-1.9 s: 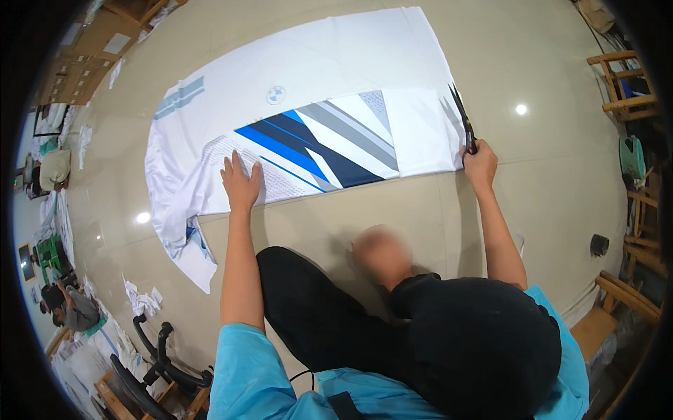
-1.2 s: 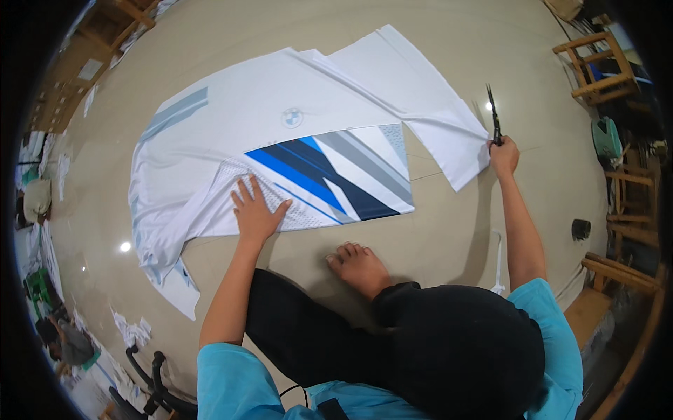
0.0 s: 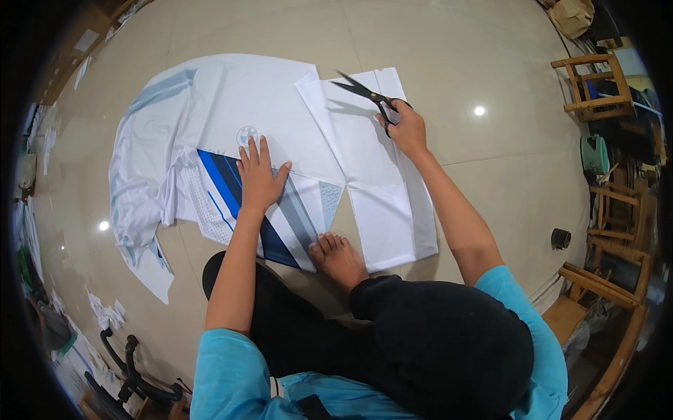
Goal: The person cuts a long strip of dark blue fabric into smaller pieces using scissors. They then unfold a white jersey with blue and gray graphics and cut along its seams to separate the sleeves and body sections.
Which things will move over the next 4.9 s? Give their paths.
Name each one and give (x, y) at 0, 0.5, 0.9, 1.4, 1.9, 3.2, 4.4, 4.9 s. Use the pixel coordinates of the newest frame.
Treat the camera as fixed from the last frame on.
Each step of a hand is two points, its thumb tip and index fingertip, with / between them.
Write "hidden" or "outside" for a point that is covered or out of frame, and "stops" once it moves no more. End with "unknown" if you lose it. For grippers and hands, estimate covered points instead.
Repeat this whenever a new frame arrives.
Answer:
black scissors: (376, 99) (405, 119) (375, 228) (363, 224) (360, 221) (354, 213) (350, 208) (345, 202)
left hand: (289, 165)/(261, 137) (287, 172)/(262, 144) (311, 178)/(298, 143) unknown
right hand: (382, 118)/(394, 106) (397, 143)/(416, 141) (372, 240)/(381, 254) (363, 237)/(373, 250) (355, 235)/(371, 247) (349, 229)/(367, 241) (343, 224)/(358, 237) (339, 218)/(355, 231)

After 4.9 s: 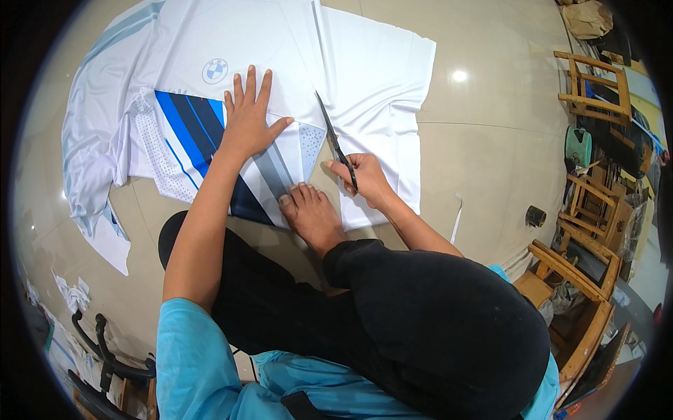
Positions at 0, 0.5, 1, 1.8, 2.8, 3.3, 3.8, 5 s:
black scissors: (336, 145) (336, 142) (332, 136) (328, 122) (324, 113) (322, 108) (319, 98) (315, 89)
right hand: (328, 164)/(345, 179) (326, 160)/(344, 175) (323, 153)/(339, 167) (318, 141)/(336, 154) (312, 130)/(329, 144) (310, 125)/(328, 140) (308, 117)/(326, 130) (304, 108)/(322, 120)

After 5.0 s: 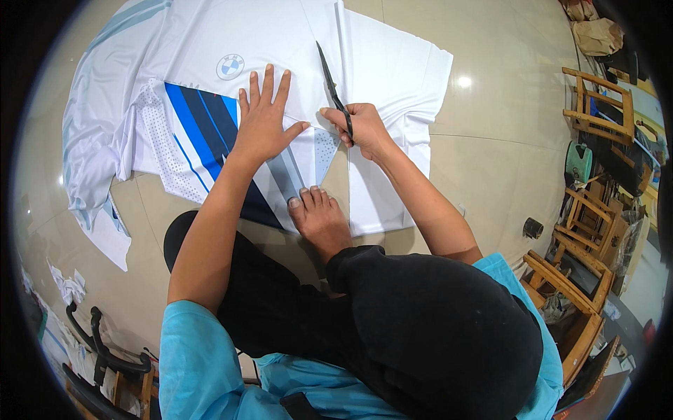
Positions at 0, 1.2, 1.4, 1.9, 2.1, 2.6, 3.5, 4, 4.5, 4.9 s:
black scissors: (334, 93) (331, 84) (329, 75) (329, 75) (327, 70) (325, 64) (322, 55) (321, 53) (319, 46) (318, 45)
right hand: (322, 112)/(339, 125) (318, 101)/(335, 114) (316, 91)/(332, 104) (315, 92)/(333, 104) (314, 86)/(331, 99) (311, 79)/(327, 92) (309, 70)/(323, 82) (308, 67)/(322, 79) (306, 61)/(319, 71) (305, 59)/(318, 70)

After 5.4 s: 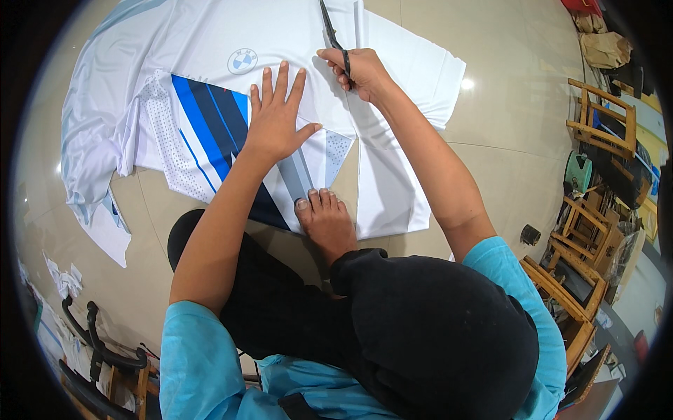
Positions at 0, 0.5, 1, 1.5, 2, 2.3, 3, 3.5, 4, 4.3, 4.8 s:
black scissors: (333, 41) (333, 42) (329, 28) (326, 12) (377, 72) (432, 149) (412, 125) (443, 67) (488, 91) (430, 103) (419, 129)
white jersey fabric with blue graphics: (219, 83) (219, 83) (219, 83) (219, 83) (219, 83) (219, 83) (228, 74) (264, 47) (333, 56) (327, 58) (334, 71)
plain white fabric offcut: (420, 105) (420, 105) (420, 105) (420, 105) (403, 151) (431, 178) (507, 207) stops
right hand: (319, 54)/(330, 65) (318, 56)/(331, 67) (313, 40)/(328, 54) (308, 21)/(319, 35) (374, 96)/(398, 89) (428, 162)/(441, 165) (396, 145)/(409, 150) (439, 83)/(442, 85) (474, 103)/(484, 108) (425, 123)/(441, 122) (429, 147)/(433, 138)

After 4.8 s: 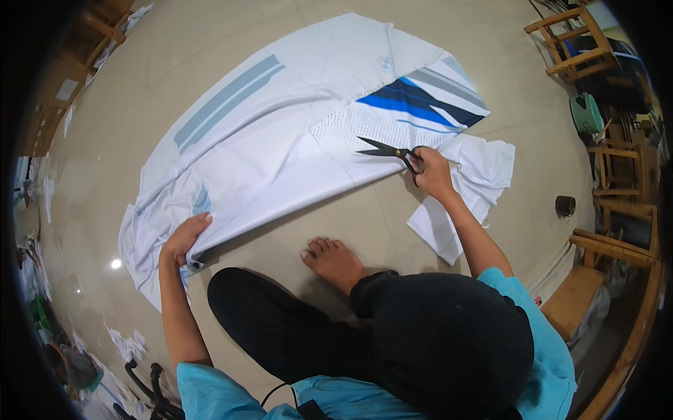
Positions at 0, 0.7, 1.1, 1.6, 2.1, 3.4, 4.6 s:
black scissors: (397, 153) (423, 61) (430, 57) (366, 25) (374, 22) (496, 132) (312, 111)
white jersey fabric with blue graphics: (294, 139) (296, 142) (293, 138) (295, 141) (291, 141) (312, 131) (295, 137)
left hand: (211, 217)/(217, 221) (192, 194)/(172, 182) (192, 202)/(172, 191) (176, 134)/(169, 129) (164, 117)/(161, 118) (221, 241)/(200, 212) (269, 170)/(270, 163)
right hand: (414, 165)/(413, 156) (421, 78)/(434, 71) (424, 72)/(442, 70) (372, 41)/(383, 33) (377, 18)/(379, 19) (487, 143)/(499, 149) (324, 137)/(335, 124)

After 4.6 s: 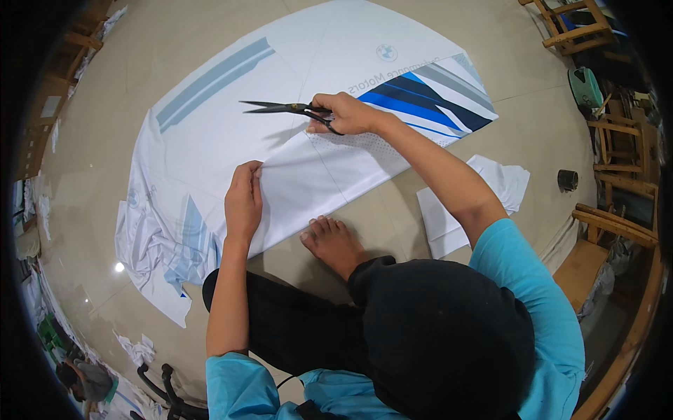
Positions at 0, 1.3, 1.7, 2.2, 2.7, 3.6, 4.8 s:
black scissors: (294, 108) (327, 87) (333, 77) (389, 177) (371, 240) (360, 225) (360, 225)
white jersey fabric with blue graphics: (279, 136) (282, 123) (283, 123) (285, 120) (285, 129) stops
left hand: (255, 174)/(255, 166) (258, 144)/(254, 144) (259, 144)/(252, 142) (304, 158)/(284, 132) unknown
right hand: (309, 133)/(320, 118) (341, 104)/(351, 92) (345, 95)/(358, 80) (374, 198)/(384, 205) (374, 261)/(384, 272) (355, 244)/(366, 256) (355, 244)/(369, 256)

